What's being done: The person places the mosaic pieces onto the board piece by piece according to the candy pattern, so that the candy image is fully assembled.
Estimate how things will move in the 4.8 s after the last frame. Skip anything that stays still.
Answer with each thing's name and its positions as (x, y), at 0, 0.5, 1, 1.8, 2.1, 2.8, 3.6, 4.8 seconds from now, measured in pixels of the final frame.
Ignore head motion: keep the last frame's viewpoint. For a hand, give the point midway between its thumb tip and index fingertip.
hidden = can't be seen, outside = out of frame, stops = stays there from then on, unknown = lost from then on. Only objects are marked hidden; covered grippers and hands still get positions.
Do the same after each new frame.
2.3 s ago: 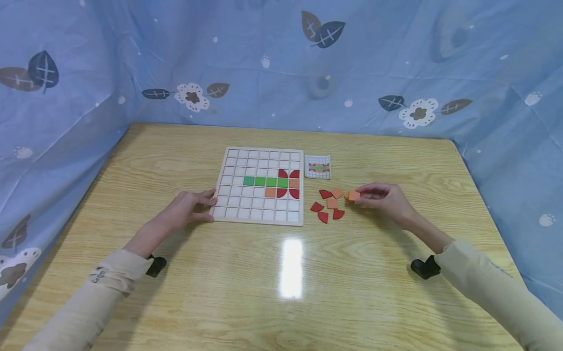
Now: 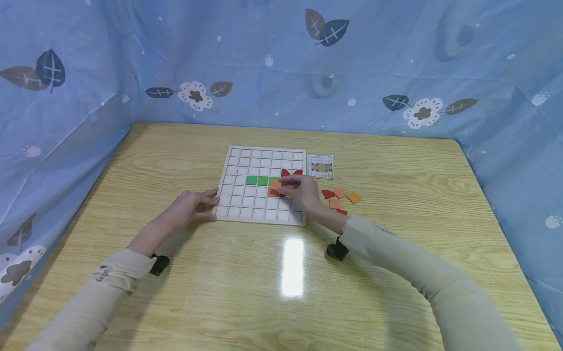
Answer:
orange square tile: (276, 185) (267, 187) (264, 190) stops
right hand: (278, 186) (268, 188) (264, 190) (264, 191) (264, 190) (295, 188) (355, 178) (350, 188)

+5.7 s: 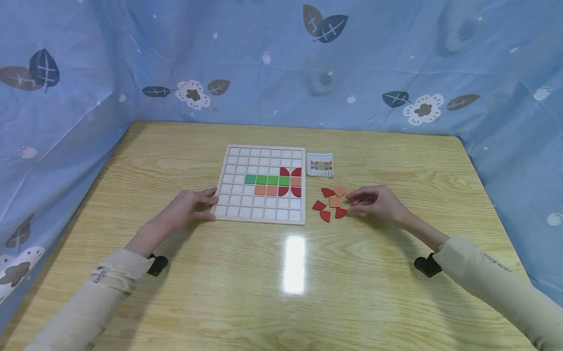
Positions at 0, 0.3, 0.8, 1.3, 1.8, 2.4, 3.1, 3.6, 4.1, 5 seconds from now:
orange square tile: (340, 192) (340, 192) (340, 192) (340, 192) (340, 192) (339, 191) (341, 183) (340, 182) (338, 179) (305, 168)
right hand: (352, 205) (347, 211) (344, 217) (349, 204) (348, 186) (342, 191) (347, 184) (345, 182) (342, 179) (308, 168)

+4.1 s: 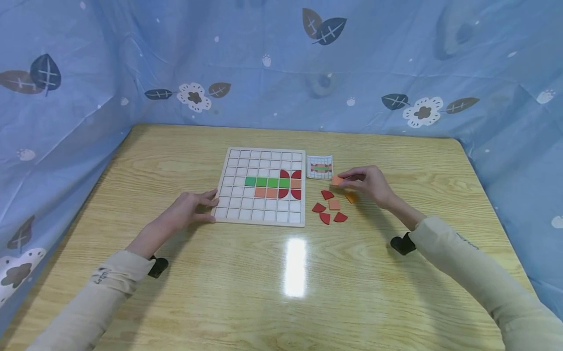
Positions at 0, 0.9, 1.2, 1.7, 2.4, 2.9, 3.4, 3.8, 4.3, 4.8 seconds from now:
orange square tile: (338, 181) (305, 170) (295, 170) (285, 169) (274, 171) stops
right hand: (341, 182) (307, 170) (297, 170) (287, 169) (276, 170) (275, 170) (275, 169) (292, 166) (327, 176) (347, 204)

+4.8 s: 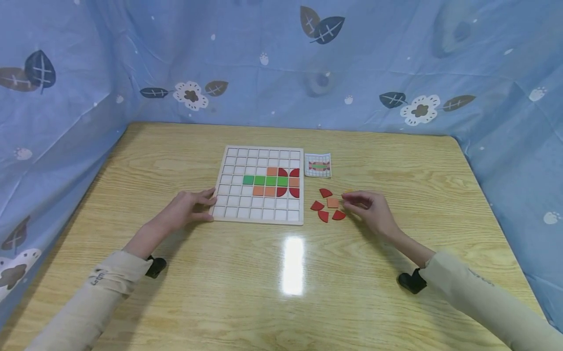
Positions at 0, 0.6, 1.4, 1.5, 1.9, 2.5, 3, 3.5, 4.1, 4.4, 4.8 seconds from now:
orange square tile: (333, 203) (333, 203) (336, 201) (337, 200) (334, 194) (312, 187) (295, 178) (282, 171) (266, 167) (262, 167) (261, 169)
right hand: (346, 202) (340, 203) (342, 202) (343, 201) (339, 195) (317, 187) (299, 179) (284, 170) (267, 166) (263, 166) (261, 167)

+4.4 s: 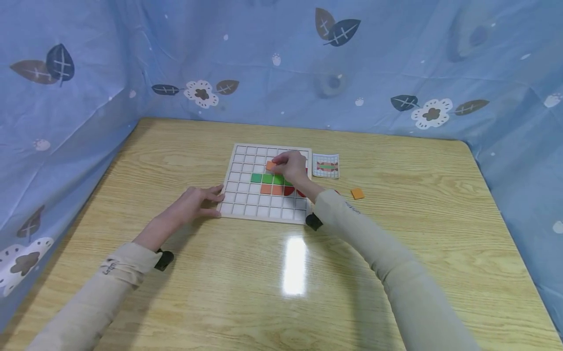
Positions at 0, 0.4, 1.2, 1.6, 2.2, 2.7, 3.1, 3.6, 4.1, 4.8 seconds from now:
right hand: (272, 165) (270, 167) (269, 168) (281, 162) (342, 175) (359, 198) (351, 216) stops

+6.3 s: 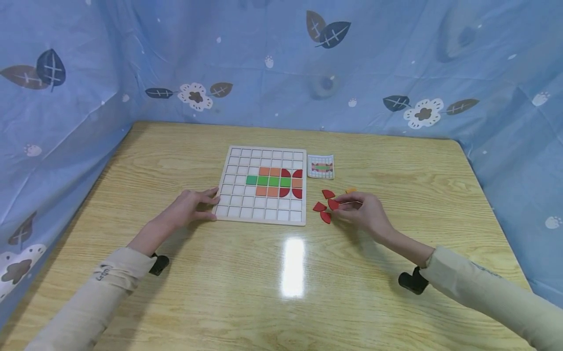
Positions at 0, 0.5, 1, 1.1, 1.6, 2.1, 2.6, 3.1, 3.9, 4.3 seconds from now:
red quarter-circle tile: (333, 205) (312, 198) (287, 193) (283, 192) (261, 189) (251, 189) stops
right hand: (337, 210) (314, 201) (290, 197) (285, 196) (263, 192) (251, 192) (250, 190) (250, 190) (271, 185) (298, 188)

